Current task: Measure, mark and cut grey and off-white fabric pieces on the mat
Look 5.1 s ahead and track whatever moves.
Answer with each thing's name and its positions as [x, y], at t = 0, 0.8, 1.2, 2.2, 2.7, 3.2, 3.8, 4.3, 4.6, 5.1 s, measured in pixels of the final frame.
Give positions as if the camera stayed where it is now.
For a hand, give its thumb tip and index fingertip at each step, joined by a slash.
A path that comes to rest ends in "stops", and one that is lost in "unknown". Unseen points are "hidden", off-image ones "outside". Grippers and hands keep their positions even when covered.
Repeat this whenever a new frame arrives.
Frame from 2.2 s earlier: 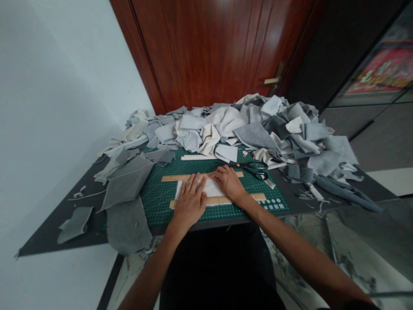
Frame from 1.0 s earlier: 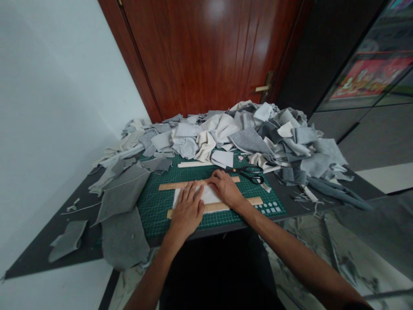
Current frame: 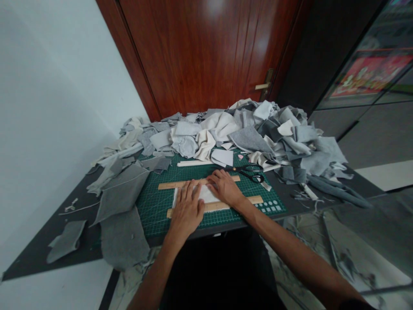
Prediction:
wooden ruler: [199, 183] [200, 186] [198, 192] [201, 194] stops
left hand: [200, 200]/[201, 185] [202, 201]/[203, 186] [201, 201]/[200, 189] [201, 201]/[206, 187] [201, 202]/[208, 187] [200, 193]/[206, 190] [196, 191]/[196, 185] stops
right hand: [209, 185]/[208, 181] [208, 187]/[207, 184] [209, 189]/[203, 188] [211, 190]/[204, 186] [216, 190]/[214, 191] [216, 189]/[214, 191] [225, 181]/[220, 180] [239, 157]/[240, 159] stops

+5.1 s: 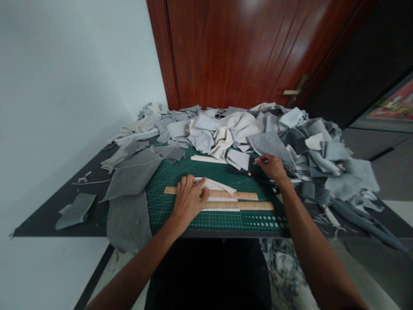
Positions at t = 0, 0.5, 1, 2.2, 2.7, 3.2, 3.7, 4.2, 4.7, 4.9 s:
pink tailor's chalk: [257, 161] [254, 159] [214, 174] [213, 183] [209, 184] [187, 185] [186, 187] [188, 186] [191, 186] [194, 186]
left hand: [206, 189]/[206, 180] [206, 189]/[206, 180] [204, 188]/[207, 180] [200, 188]/[202, 180] [195, 192]/[193, 178] [195, 193]/[188, 174] [192, 193]/[191, 177] [193, 193]/[193, 182] stops
right hand: [256, 160]/[257, 161] [252, 159]/[254, 161] [216, 171]/[213, 178] [212, 183]/[214, 190] [208, 184]/[209, 190] [189, 186]/[187, 187] [187, 187]/[186, 189] [188, 188]/[190, 191] [193, 187]/[194, 191] [195, 187]/[196, 192]

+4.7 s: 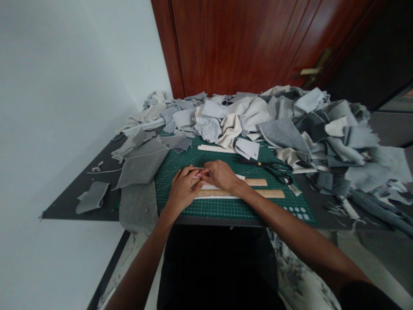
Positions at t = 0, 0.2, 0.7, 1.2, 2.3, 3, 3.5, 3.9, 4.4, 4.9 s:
pink tailor's chalk: [198, 175] [201, 175] [213, 176] [229, 175] [250, 175] [196, 174] [193, 175] [215, 176] [255, 175] [238, 169]
left hand: [201, 181]/[202, 171] [202, 181]/[202, 171] [203, 180]/[203, 171] [202, 180]/[203, 171] [203, 180]/[203, 171] [202, 182]/[194, 160] [200, 181]/[196, 162] [203, 180]/[201, 168] stops
right hand: [200, 176]/[201, 180] [202, 176]/[203, 181] [213, 177]/[215, 179] [230, 177]/[231, 179] [253, 175]/[253, 178] [198, 176]/[198, 176] [194, 176]/[194, 179] [214, 176]/[216, 178] [256, 174]/[256, 177] [238, 170]/[233, 166]

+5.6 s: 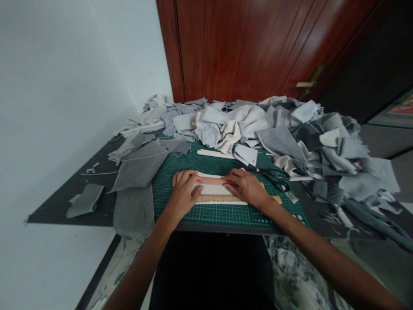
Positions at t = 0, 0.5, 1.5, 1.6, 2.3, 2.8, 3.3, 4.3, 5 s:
wooden ruler: [217, 182] [218, 171] [230, 172] [233, 171] [224, 185] [211, 183] [212, 176] stops
left hand: [202, 186]/[202, 183] [200, 186]/[206, 188] [197, 184]/[203, 179] [197, 185]/[202, 179] [199, 186]/[198, 176] [203, 188]/[205, 185] [208, 193]/[207, 192] [208, 200]/[217, 201] [208, 199]/[216, 200]
right hand: [225, 185]/[223, 181] [225, 173]/[222, 172] [241, 181]/[232, 177] [247, 181]/[236, 176] [259, 194]/[247, 184] [231, 186]/[222, 184] [227, 177]/[224, 176] [231, 180]/[226, 178] [231, 177]/[227, 176]

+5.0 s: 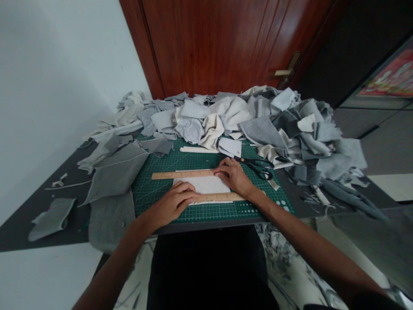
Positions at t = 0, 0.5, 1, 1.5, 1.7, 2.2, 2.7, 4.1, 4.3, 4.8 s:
black scissors: [253, 164] [253, 164] [253, 164] [253, 164] [253, 164] [253, 164] [251, 162] [292, 166] [288, 175] [269, 171]
left hand: [193, 199]/[202, 199] [193, 197]/[200, 199] [202, 189]/[205, 197] [202, 185]/[202, 171] [204, 189]/[201, 171] [207, 196]/[202, 172] [208, 198]/[198, 168] stops
right hand: [216, 173]/[212, 173] [215, 172]/[211, 171] [216, 173]/[211, 172] [216, 173]/[212, 171] [216, 173]/[211, 171] [226, 163]/[222, 164] [255, 167]/[253, 160] [292, 170]/[297, 168] [290, 180]/[296, 178] [280, 175]/[281, 176]

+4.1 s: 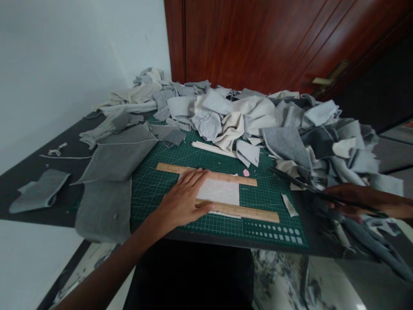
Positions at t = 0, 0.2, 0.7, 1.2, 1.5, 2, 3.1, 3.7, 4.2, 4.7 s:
black scissors: [319, 193] [312, 202] [291, 192] [292, 194] [279, 195] [277, 188] [276, 187] [271, 186] [267, 186] [269, 189]
right hand: [318, 198]/[324, 197] [315, 209]/[320, 208] [306, 202]/[304, 201] [309, 201]/[304, 202] [298, 201]/[294, 204] [294, 197]/[288, 197] [287, 196]/[294, 196] [285, 197]/[290, 194] [279, 196]/[288, 193] [282, 198]/[284, 195]

